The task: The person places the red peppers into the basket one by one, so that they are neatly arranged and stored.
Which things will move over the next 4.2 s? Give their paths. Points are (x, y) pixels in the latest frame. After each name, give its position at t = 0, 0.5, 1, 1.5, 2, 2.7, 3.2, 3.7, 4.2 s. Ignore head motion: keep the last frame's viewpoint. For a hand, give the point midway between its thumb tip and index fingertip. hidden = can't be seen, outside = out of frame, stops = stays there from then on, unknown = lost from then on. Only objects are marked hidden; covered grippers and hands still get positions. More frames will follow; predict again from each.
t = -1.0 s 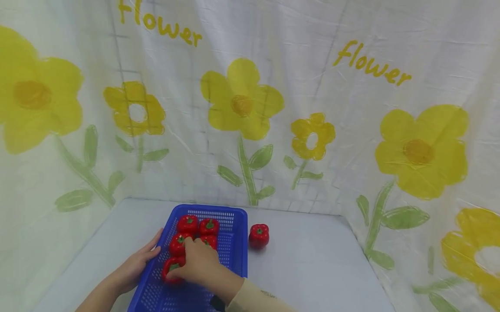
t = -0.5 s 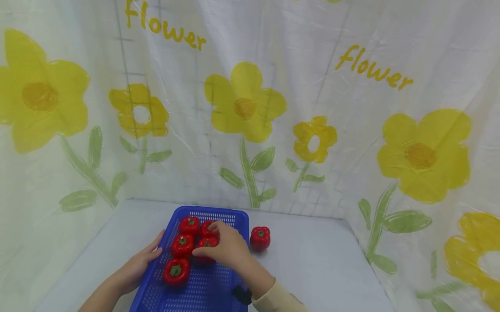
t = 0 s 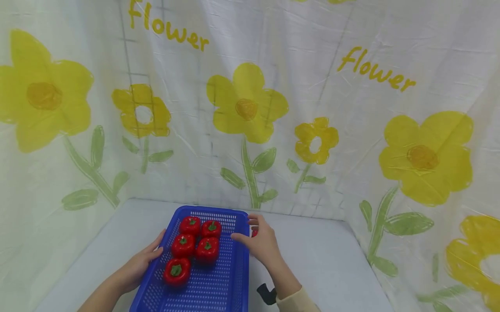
red bell pepper: (259, 235) (259, 235) (259, 235) (260, 237) (262, 232) (262, 224) (242, 234) (221, 254) (209, 268)
right hand: (236, 225) (257, 223) (260, 232) (259, 236) (262, 232) (262, 224) (242, 234) (219, 254) (206, 271)

